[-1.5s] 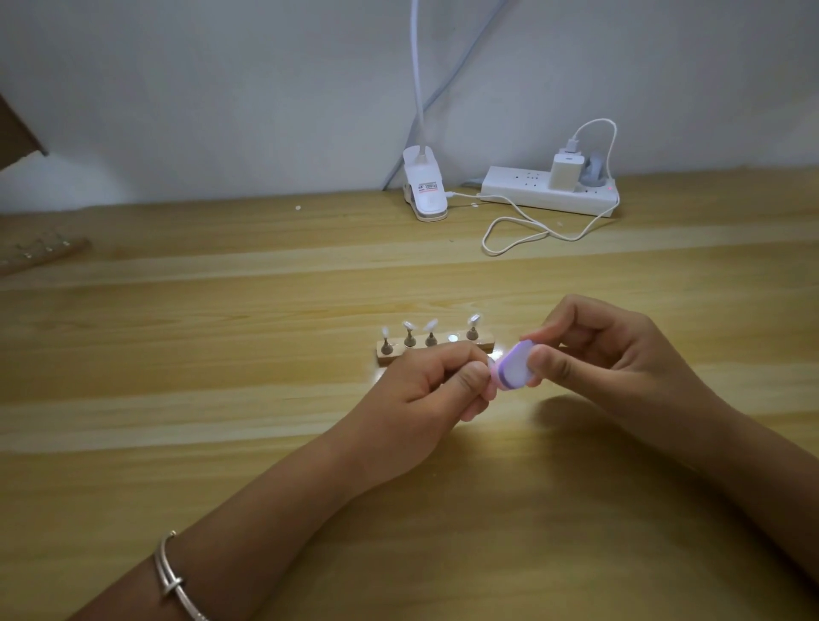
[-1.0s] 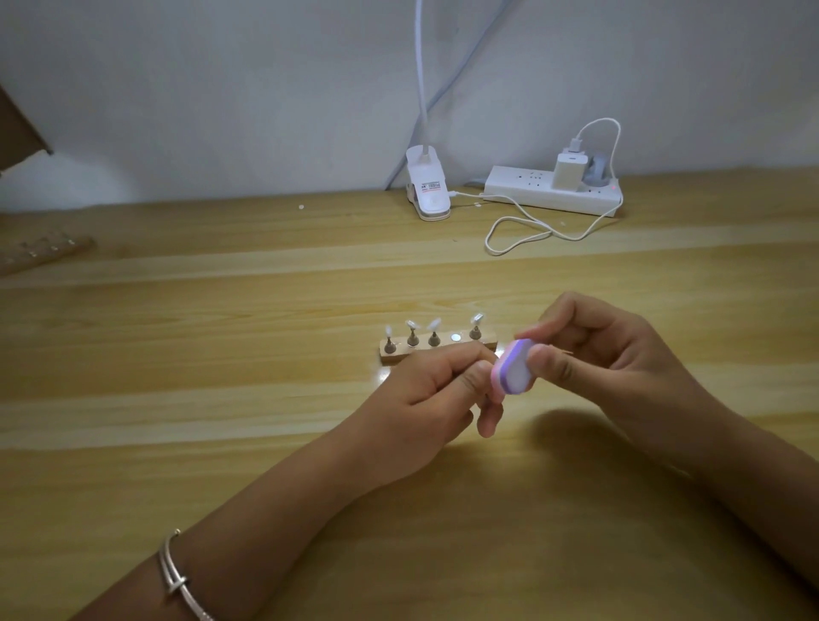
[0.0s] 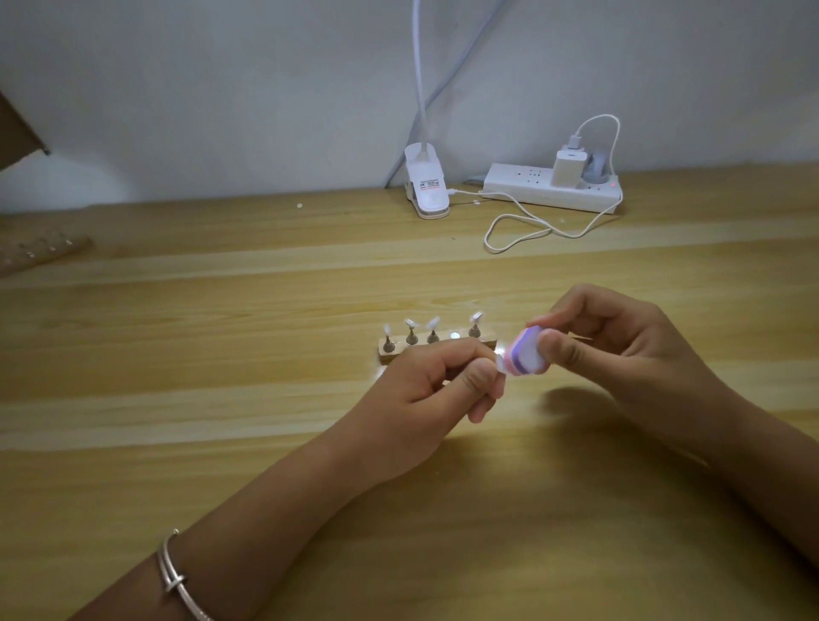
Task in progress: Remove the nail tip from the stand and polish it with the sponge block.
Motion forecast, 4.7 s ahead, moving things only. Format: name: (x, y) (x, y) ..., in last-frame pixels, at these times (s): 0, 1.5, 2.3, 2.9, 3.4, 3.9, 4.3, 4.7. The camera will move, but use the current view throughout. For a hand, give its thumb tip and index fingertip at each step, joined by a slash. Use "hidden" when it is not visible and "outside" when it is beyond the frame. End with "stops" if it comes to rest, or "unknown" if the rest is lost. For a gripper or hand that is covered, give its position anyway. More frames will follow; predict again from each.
purple and pink sponge buffer block: (526, 352) (525, 361) (513, 380) (525, 372) (522, 374) (518, 390) (523, 386) (526, 377)
left hand: (489, 363)/(498, 398) (496, 366)/(512, 391) (494, 364)/(508, 397) (497, 374)/(510, 413) (494, 373)/(502, 421) (500, 373)/(499, 424) (495, 367)/(493, 418) (493, 363)/(489, 410)
right hand: (540, 335)/(542, 338) (546, 347)/(547, 352) (534, 359)/(535, 363) (536, 356)/(538, 358) (535, 362)/(535, 357) (538, 373)/(530, 366) (534, 370)/(535, 366) (543, 363)/(534, 358)

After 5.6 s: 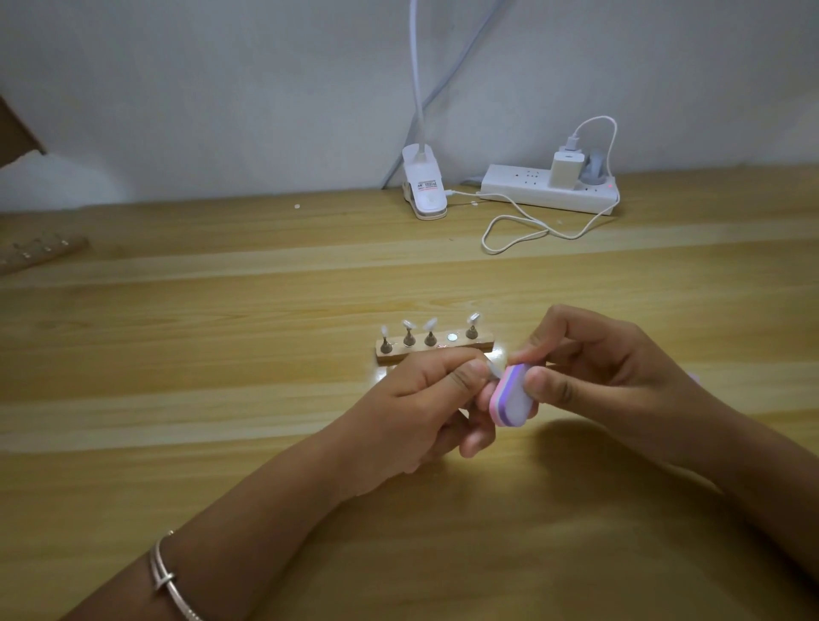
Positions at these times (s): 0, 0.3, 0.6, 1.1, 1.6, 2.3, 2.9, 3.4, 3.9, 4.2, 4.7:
purple and pink sponge buffer block: (511, 396) (507, 400) (511, 396) (531, 365) (520, 382) (504, 395) (527, 378) (523, 380) (523, 357) (522, 358) (503, 387)
left hand: (484, 362)/(477, 412) (495, 365)/(492, 417) (487, 368)/(489, 418) (484, 355)/(485, 404) (492, 364)/(492, 418) (488, 362)/(484, 407) (496, 365)/(495, 418) (489, 360)/(485, 409) (491, 369)/(506, 393) (504, 376)/(517, 387) (496, 385)/(520, 374)
right hand: (534, 375)/(524, 371) (525, 373)/(516, 374) (527, 376)/(525, 378) (547, 337)/(541, 344) (537, 350)/(534, 360) (527, 364)/(518, 365) (539, 355)/(533, 360) (538, 353)/(529, 360) (546, 338)/(537, 342) (544, 343)/(542, 347) (525, 366)/(518, 367)

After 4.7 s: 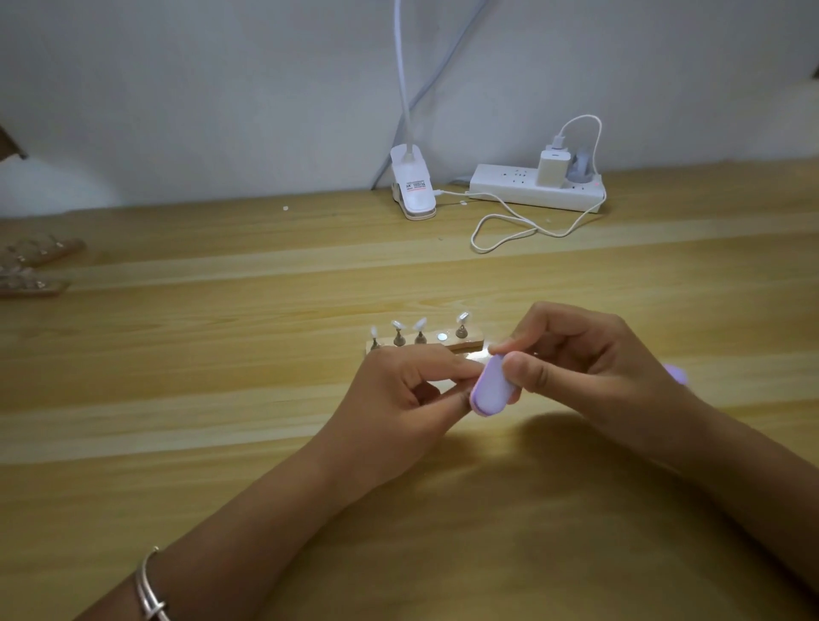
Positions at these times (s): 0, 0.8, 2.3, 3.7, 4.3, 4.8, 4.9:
purple and pink sponge buffer block: (491, 385) (518, 365) (487, 394) (511, 372) (507, 374) (503, 384) (494, 395)
left hand: (485, 384)/(508, 373) (483, 372)/(501, 386) (476, 365)/(491, 397) (478, 373)/(491, 409) (481, 372)/(490, 411) stops
right hand: (512, 364)/(506, 365) (535, 348)/(524, 347) (508, 373)/(504, 362) (528, 346)/(519, 348) (519, 337)/(527, 350) (513, 347)/(523, 361) (506, 355)/(514, 365)

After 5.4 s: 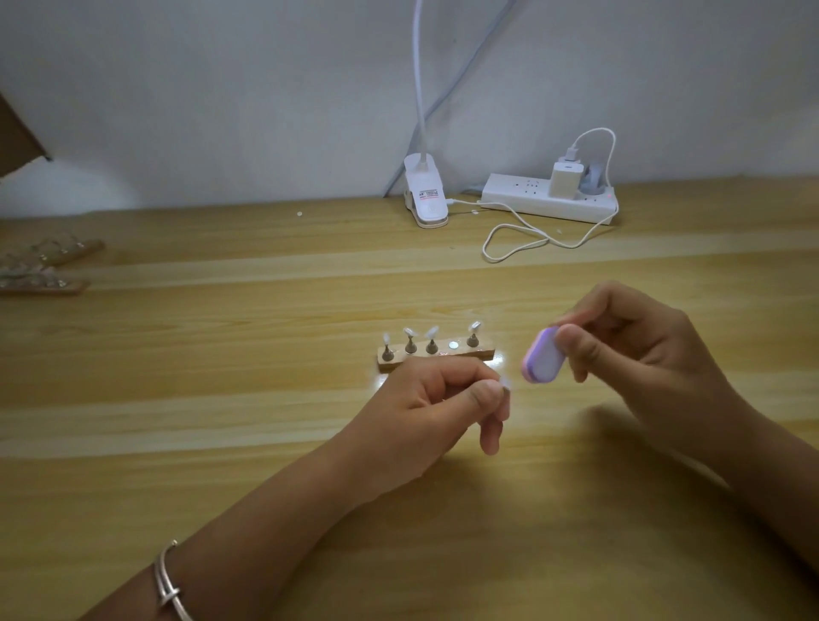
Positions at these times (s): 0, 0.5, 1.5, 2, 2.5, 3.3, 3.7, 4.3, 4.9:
purple and pink sponge buffer block: (544, 355) (514, 398) (507, 406) (530, 372) (513, 394) (528, 363) (531, 346) (517, 368) (505, 384)
left hand: (495, 384)/(502, 420) (500, 392)/(520, 395) (492, 385)/(500, 377) (488, 380)/(503, 397) (489, 381)/(509, 397) (487, 382)/(503, 411) (486, 374)/(504, 404) (487, 375)/(506, 399) (501, 385)/(514, 403)
right hand: (566, 334)/(561, 340) (522, 368)/(533, 377) (517, 374)/(519, 381) (539, 349)/(540, 356) (534, 366)/(529, 367) (538, 335)/(542, 340) (555, 321)/(559, 328) (524, 344)/(511, 338) (513, 362)/(503, 363)

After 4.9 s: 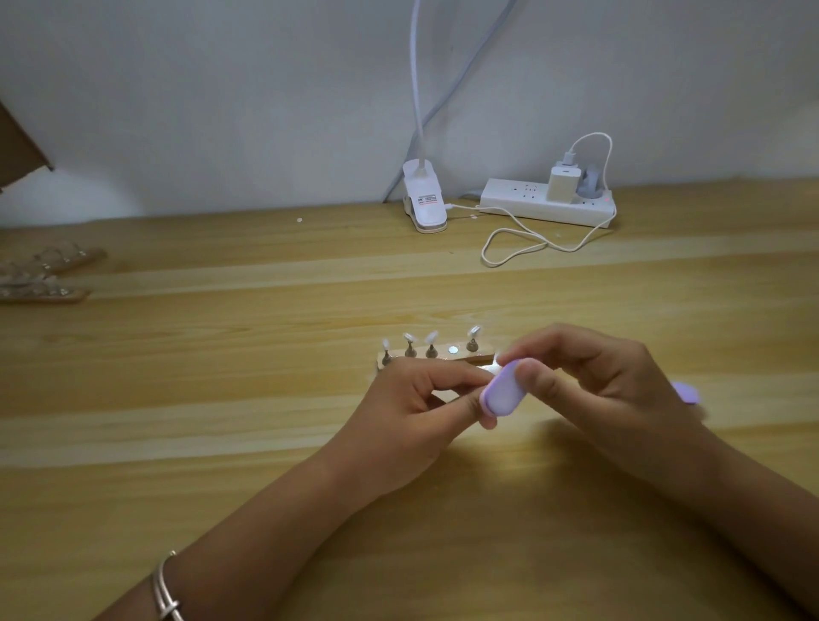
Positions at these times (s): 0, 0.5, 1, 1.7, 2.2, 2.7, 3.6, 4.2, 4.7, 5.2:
purple and pink sponge buffer block: (504, 389) (529, 347) (512, 379) (519, 371) (490, 418) (513, 387) (515, 383) (514, 379) (500, 397) (520, 372)
left hand: (500, 390)/(513, 408) (491, 392)/(505, 407) (487, 392)/(501, 418) (485, 382)/(491, 433) (481, 389)/(462, 420) (478, 386)/(454, 415) (491, 378)/(479, 420) (503, 393)/(510, 429) (501, 389)/(512, 413) (500, 390)/(508, 409)
right hand: (512, 366)/(501, 368) (545, 331)/(535, 331) (529, 368)/(509, 362) (535, 351)/(520, 342) (510, 385)/(494, 375) (534, 359)/(513, 352) (532, 357)/(510, 360) (531, 358)/(516, 361) (515, 369)/(506, 373) (534, 352)/(528, 360)

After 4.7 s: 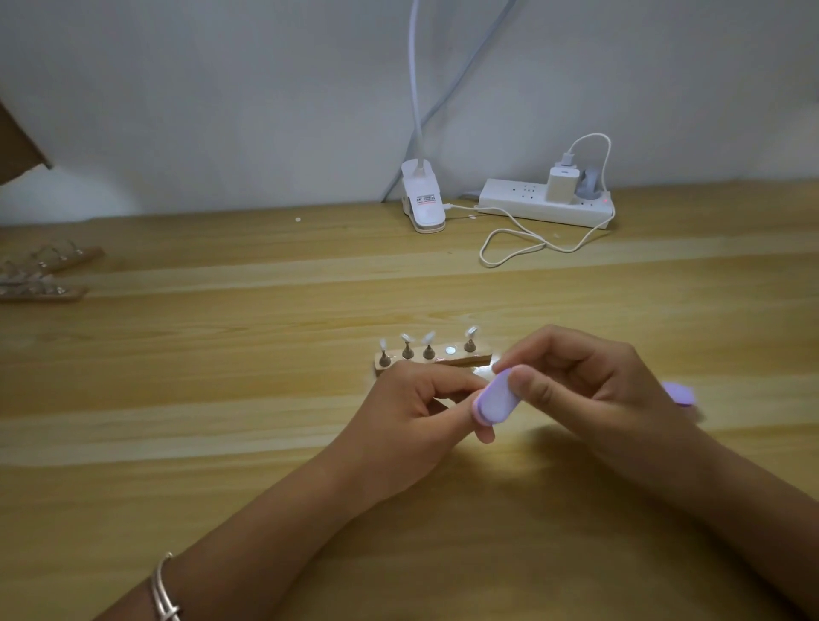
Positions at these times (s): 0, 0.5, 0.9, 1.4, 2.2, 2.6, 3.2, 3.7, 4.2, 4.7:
purple and pink sponge buffer block: (496, 398) (517, 373) (503, 384) (509, 370) (532, 355) (496, 400) (515, 384) (525, 379) (499, 413) (525, 384)
left hand: (498, 390)/(508, 414) (496, 391)/(505, 410) (499, 397)/(514, 410) (493, 395)/(507, 397) (493, 395)/(509, 385) (496, 397)/(513, 378) (485, 378)/(493, 402) (489, 389)/(501, 409) (487, 387)/(503, 400) (490, 390)/(501, 414)
right hand: (512, 370)/(503, 374) (531, 353)/(525, 361) (522, 362)/(518, 374) (524, 353)/(521, 362) (546, 337)/(540, 351) (515, 374)/(509, 383) (529, 364)/(520, 353) (543, 355)/(523, 348) (503, 385)/(513, 383) (531, 359)/(535, 363)

